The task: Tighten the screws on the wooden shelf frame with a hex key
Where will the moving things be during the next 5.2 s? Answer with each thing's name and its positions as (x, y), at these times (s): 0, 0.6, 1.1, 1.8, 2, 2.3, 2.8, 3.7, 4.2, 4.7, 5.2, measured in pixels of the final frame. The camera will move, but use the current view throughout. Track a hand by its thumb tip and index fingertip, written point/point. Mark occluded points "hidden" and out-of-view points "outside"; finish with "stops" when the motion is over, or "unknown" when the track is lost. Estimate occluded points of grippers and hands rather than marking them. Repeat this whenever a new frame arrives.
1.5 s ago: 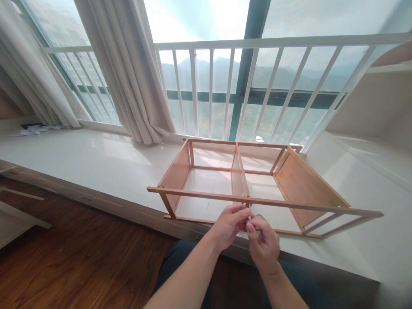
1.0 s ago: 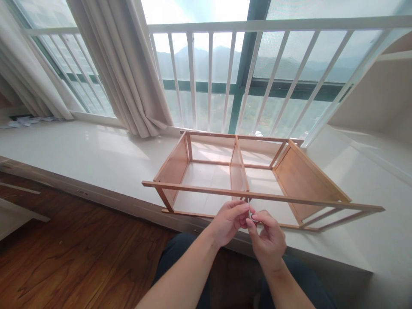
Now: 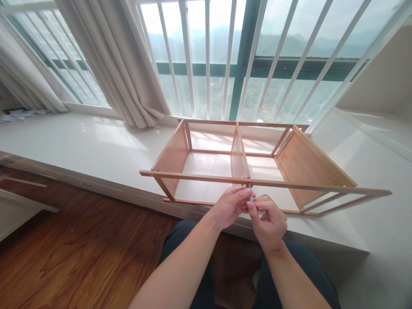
right hand: (248, 204)/(251, 208) (247, 205)/(251, 207) (249, 205)/(255, 203) (248, 204)/(253, 207) (247, 203)/(251, 208) (247, 205)/(253, 204) (249, 204)/(260, 200) (249, 203)/(257, 203) (248, 204)/(251, 209) (249, 205)/(257, 202) (249, 204)/(260, 200)

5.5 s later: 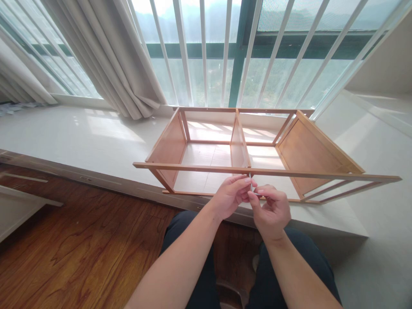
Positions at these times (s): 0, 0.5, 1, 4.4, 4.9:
silver hex key: (252, 190) (252, 187) (252, 187) (243, 180) (243, 180)
left hand: (253, 179)/(255, 188) (254, 180)/(255, 188) (253, 179)/(254, 187) (169, 297)/(188, 285) (199, 214)/(204, 197)
right hand: (249, 194)/(258, 193) (248, 195)/(257, 193) (249, 194)/(258, 193) (223, 305)/(225, 301) (254, 216)/(250, 206)

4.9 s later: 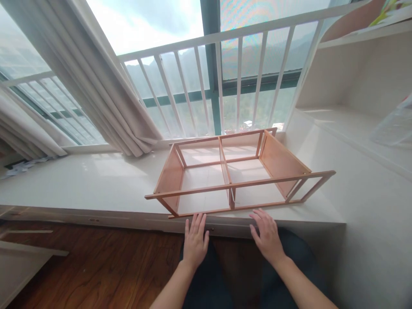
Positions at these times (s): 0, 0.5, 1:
left hand: (204, 232)/(206, 216) (209, 210)/(210, 202) (209, 206)/(211, 199)
right hand: (251, 226)/(248, 217) (246, 215)/(249, 199) (243, 216)/(242, 201)

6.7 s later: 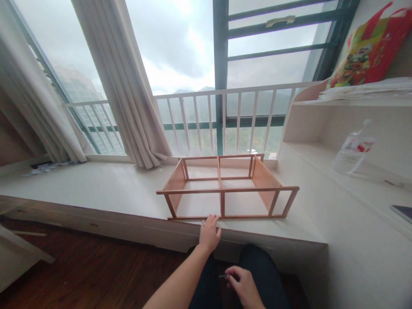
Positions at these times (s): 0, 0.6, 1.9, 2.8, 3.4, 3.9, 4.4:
silver hex key: (223, 276) (227, 264) (222, 204) (223, 198) stops
left hand: (218, 230)/(220, 219) (223, 257)/(226, 259) (223, 197)/(224, 203) (223, 192)/(226, 199) stops
right hand: (226, 274)/(224, 277) (231, 271)/(228, 268) (219, 205)/(224, 209) (221, 202)/(224, 205) stops

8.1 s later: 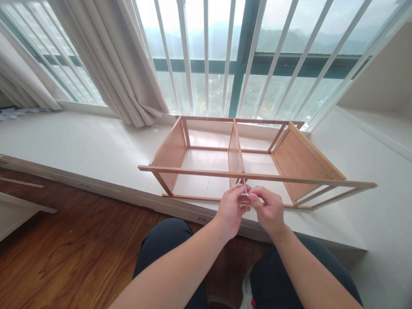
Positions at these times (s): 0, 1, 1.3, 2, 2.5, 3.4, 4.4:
right hand: (249, 194)/(248, 200) (249, 195)/(249, 203) (248, 197)/(248, 204) (247, 197)/(247, 204) (245, 197)/(244, 203) stops

